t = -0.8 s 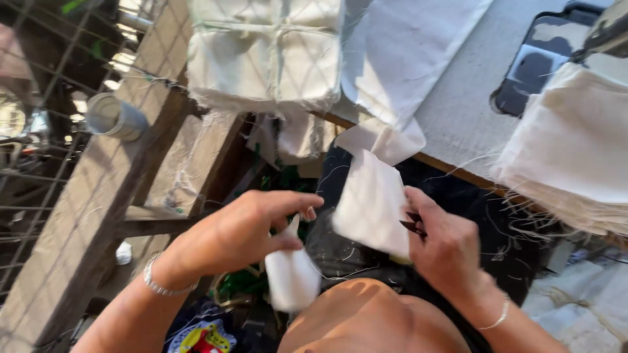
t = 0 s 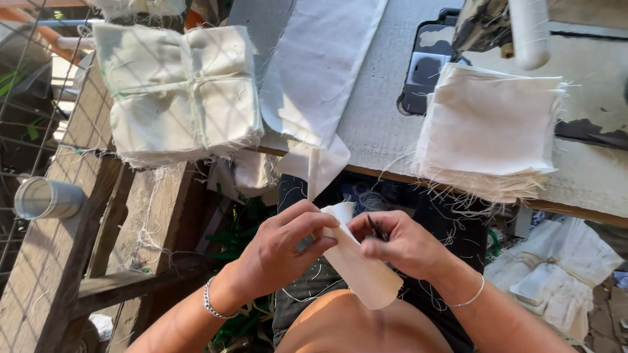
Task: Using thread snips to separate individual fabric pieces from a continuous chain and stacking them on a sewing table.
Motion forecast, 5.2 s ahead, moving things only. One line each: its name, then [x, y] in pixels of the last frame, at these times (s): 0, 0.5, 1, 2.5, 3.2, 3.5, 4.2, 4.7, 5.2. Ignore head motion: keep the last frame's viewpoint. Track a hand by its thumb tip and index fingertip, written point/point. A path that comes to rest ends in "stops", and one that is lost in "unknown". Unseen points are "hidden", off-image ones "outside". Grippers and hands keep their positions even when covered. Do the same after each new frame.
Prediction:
black thread snips: [377, 230] [520, 246] [534, 96] [333, 213] [320, 230] [321, 242] [480, 238] [583, 227] [571, 190]
white fabric piece: [361, 260] [452, 263] [493, 127] stops
white fabric piece: [315, 165] [315, 165] [315, 165] [321, 229] [310, 245] [286, 263] [408, 217] [491, 183] [491, 192]
chain of white fabric pieces: [319, 69] [319, 69] [319, 69] [323, 104] [327, 116] [308, 124] [327, 58] stops
left hand: [335, 239]/[336, 223] [409, 243]/[395, 244] [437, 155]/[435, 123] [319, 226]/[329, 192] [308, 239]/[320, 204] [272, 254]/[287, 217] [390, 211]/[392, 180] [453, 137]/[464, 131] [511, 157]/[506, 160]
right hand: [355, 243]/[345, 241] [494, 249]/[478, 216] [539, 90]/[535, 91] [338, 215]/[337, 210] [330, 232]/[325, 222] [321, 250]/[329, 241] [431, 238]/[433, 240] [529, 221]/[518, 214] [535, 193]/[518, 178]

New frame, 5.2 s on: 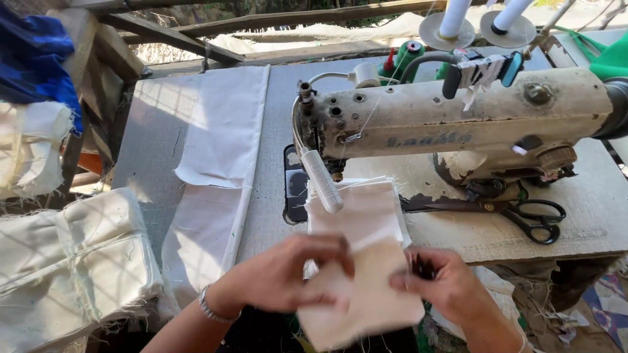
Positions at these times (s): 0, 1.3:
black thread snips: [420, 267] [373, 283]
white fabric piece: [361, 294] [338, 254]
stack of white fabric squares: [357, 221] [334, 254]
left hand: [340, 292]/[351, 278] [306, 270]/[282, 244]
right hand: [396, 279]/[387, 263] [345, 288]/[370, 264]

